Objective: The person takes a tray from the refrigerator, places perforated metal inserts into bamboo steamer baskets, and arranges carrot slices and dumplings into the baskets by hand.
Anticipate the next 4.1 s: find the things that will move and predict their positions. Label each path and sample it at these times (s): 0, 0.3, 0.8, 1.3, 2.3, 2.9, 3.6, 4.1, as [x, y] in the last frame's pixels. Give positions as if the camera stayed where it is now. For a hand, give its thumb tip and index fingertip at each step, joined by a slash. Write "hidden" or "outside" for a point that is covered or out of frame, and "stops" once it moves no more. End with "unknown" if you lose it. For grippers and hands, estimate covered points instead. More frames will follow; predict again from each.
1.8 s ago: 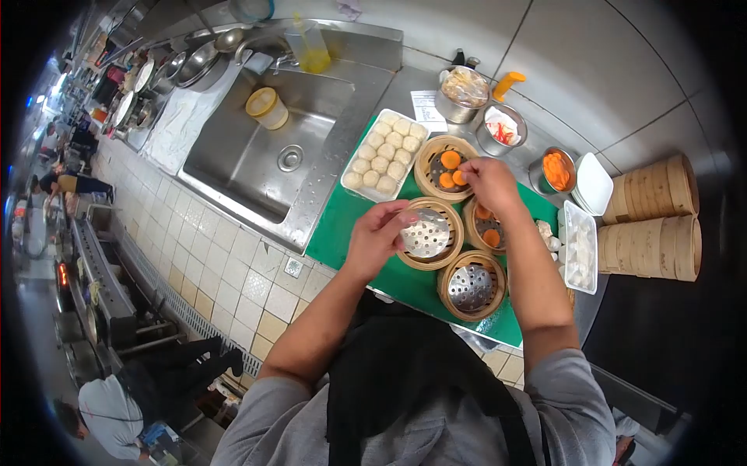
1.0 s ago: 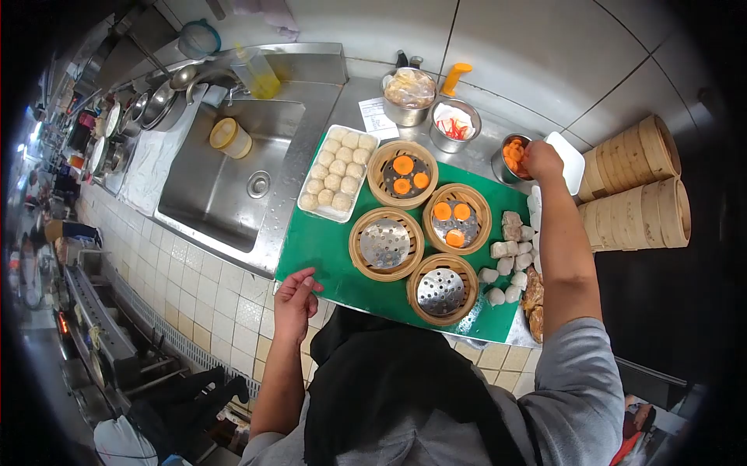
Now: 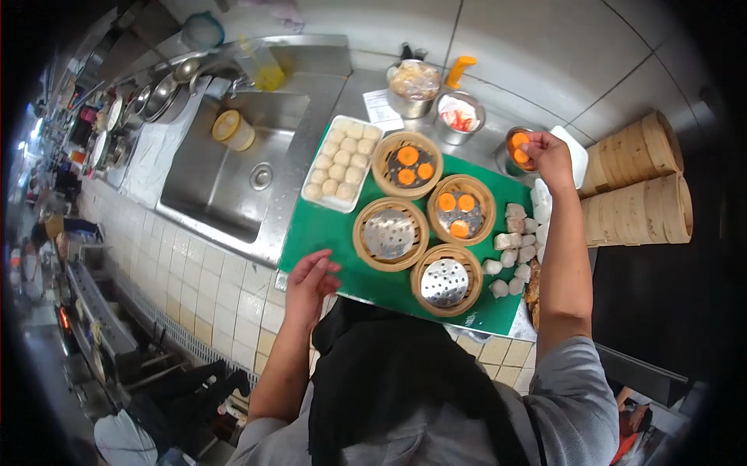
round carrot slice: [519, 141] [399, 227] [385, 232] [385, 232] [382, 231] [379, 228] [374, 225] [374, 225]
round carrot slice: [522, 155] [412, 237] [403, 246] [403, 246] [403, 246] [397, 245] [401, 239] [404, 234]
round carrot slice: hidden [339, 264] [324, 277] [296, 297] hidden hidden hidden hidden
left hand: [321, 260]/[327, 252] [327, 229]/[354, 228] [314, 246]/[337, 245] [280, 270]/[297, 265] [383, 252]/[381, 236] [375, 236]/[368, 228] [369, 246]/[364, 221] [399, 245]/[400, 232]
right hand: [523, 145]/[523, 139] [408, 229]/[404, 217] [409, 225]/[404, 214] [519, 144]/[522, 145] [401, 226]/[401, 220] [400, 244]/[403, 230] [401, 239]/[404, 234] [410, 244]/[411, 238]

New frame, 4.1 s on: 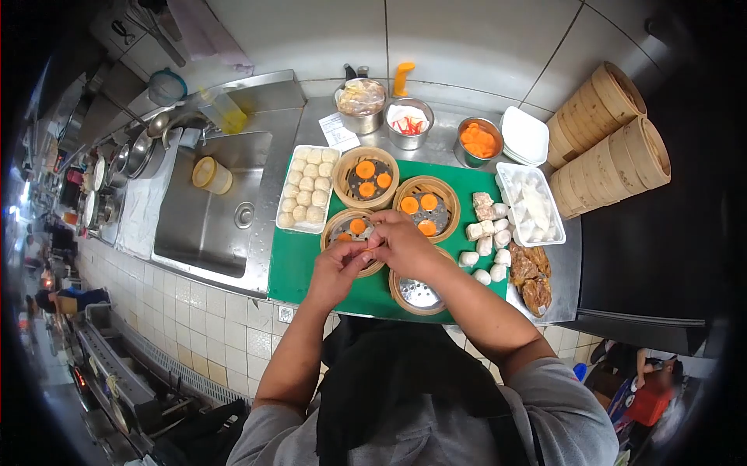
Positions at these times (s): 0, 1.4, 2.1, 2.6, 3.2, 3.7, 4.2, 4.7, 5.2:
round carrot slice: [372, 243] [384, 230] [464, 138] hidden hidden hidden hidden hidden hidden
round carrot slice: hidden hidden [495, 165] [361, 246] stops
white dumpling: [481, 276] [481, 276] [481, 276] [481, 276] [481, 276] [479, 277] [493, 259] [370, 164] [363, 164]
left hand: [366, 254]/[366, 241] [377, 222]/[380, 225] [471, 137]/[465, 123] [278, 268]/[273, 255] [265, 290]/[264, 277] [357, 286]/[359, 270] [336, 269]/[336, 254] [274, 276]/[274, 262] [264, 280]/[262, 267]
right hand: [376, 251]/[376, 245] [485, 137]/[485, 136] [504, 170]/[504, 170] [375, 247]/[376, 249] [492, 244]/[495, 237] [482, 291]/[488, 272] [496, 269]/[496, 246] [367, 172]/[369, 150] [435, 209]/[442, 192]

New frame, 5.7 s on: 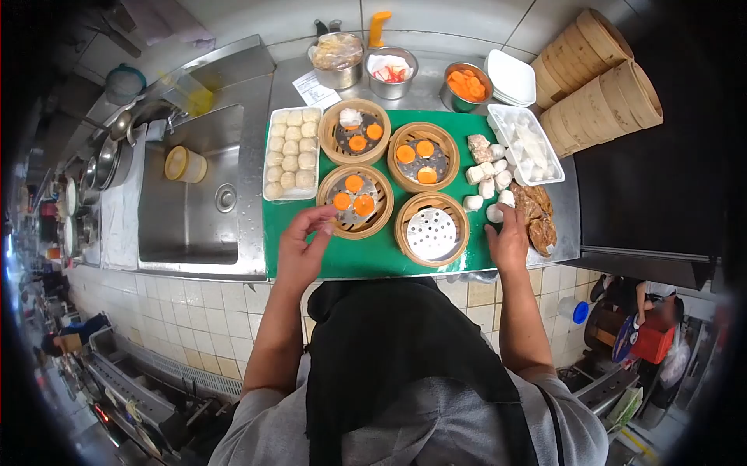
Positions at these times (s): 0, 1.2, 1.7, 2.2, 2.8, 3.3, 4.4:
white dumpling: [495, 213] [341, 141] stops
white dumpling: [507, 198] hidden [504, 200] [425, 143] [369, 127] stops
white dumpling: [487, 189] [487, 189] [487, 189] [487, 189] [487, 189] [487, 189] [464, 160]
left hand: [329, 225]/[329, 210] [282, 253]/[279, 239] [275, 243]/[275, 232] [282, 235]/[282, 229] [284, 237]/[284, 229] [279, 232]/[278, 226] [282, 227]/[280, 221]
right hand: [490, 229]/[500, 208] [383, 138]/[385, 125] [503, 208]/[510, 189] [422, 151]/[431, 132] [374, 137]/[369, 120] [488, 158]/[492, 151] [473, 162]/[472, 145]

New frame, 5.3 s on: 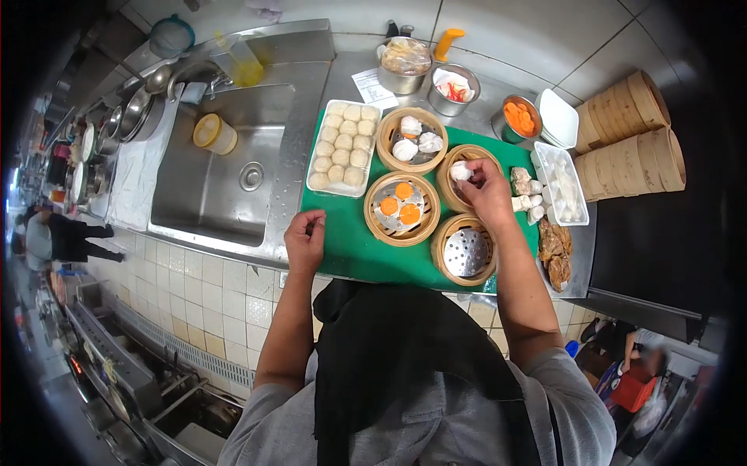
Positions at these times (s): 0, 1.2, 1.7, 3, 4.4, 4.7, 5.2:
white dumpling: hidden [534, 216] [532, 205] [478, 170] stops
white dumpling: [506, 230] [506, 230] [506, 230] [506, 230] [506, 230] [506, 229] [477, 195]
right hand: [460, 183]/[469, 170] [530, 226]/[542, 212] [528, 212]/[539, 200] [531, 216]/[537, 197] [529, 230]/[525, 214] [511, 241]/[510, 226] [486, 193]/[492, 187]

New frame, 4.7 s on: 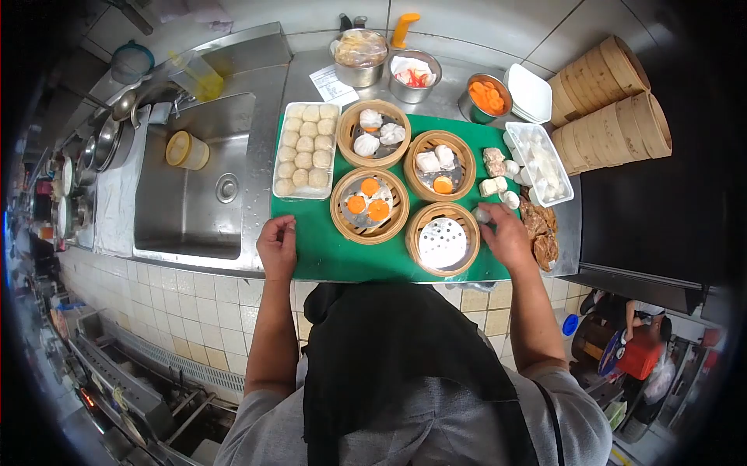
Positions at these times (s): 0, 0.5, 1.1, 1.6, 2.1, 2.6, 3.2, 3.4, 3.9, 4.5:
white dumpling: [482, 214] [446, 182] stops
white dumpling: [510, 199] [510, 199] [510, 199] [508, 202] [422, 193] [364, 186] stops
white dumpling: [523, 177] [523, 177] [523, 177] [523, 177] [523, 177] [523, 177] [521, 177] [522, 174] [415, 195] [374, 208]
left hand: [291, 224]/[290, 219] [291, 224]/[290, 219] [291, 225]/[291, 220] [290, 224]/[289, 219] [290, 225]/[292, 220] [291, 224]/[291, 219] [290, 224]/[290, 220] [290, 224]/[289, 218] [291, 224]/[291, 220] [353, 220]/[349, 198]
right hand: [489, 226]/[486, 210] [456, 179]/[462, 172] [453, 176]/[456, 173] [509, 208]/[515, 195] [430, 200]/[431, 184] [391, 182]/[395, 179] [527, 188]/[530, 174] [520, 182]/[523, 164] [418, 207]/[425, 191] [378, 219]/[385, 203]

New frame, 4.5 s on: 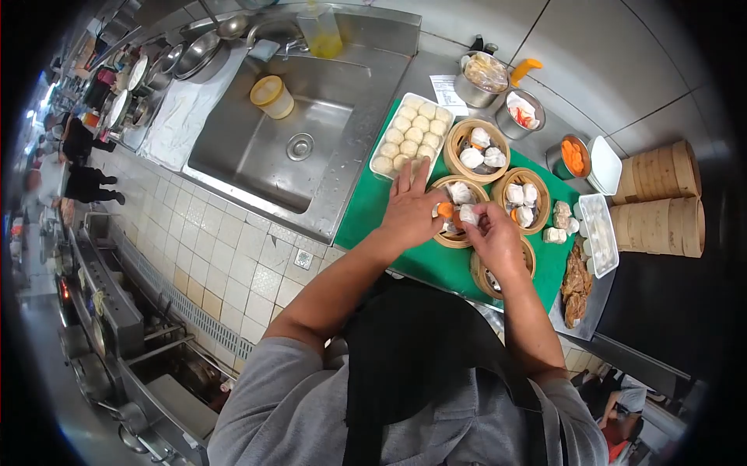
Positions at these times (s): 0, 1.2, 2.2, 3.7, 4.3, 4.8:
white dumpling: [469, 214] [447, 212] [445, 212] hidden hidden hidden
white dumpling: [573, 225] [573, 225] [468, 220] hidden hidden hidden
left hand: [441, 219]/[443, 198] [442, 227]/[444, 197] [415, 231]/[408, 199] [179, 205]/[177, 199] [164, 177]/[171, 184] [146, 158]/[152, 164]
right hand: [466, 226]/[478, 214] [570, 230]/[573, 217] [471, 225]/[469, 213] [209, 133]/[213, 122] [214, 114]/[216, 116] [176, 147]/[183, 151]

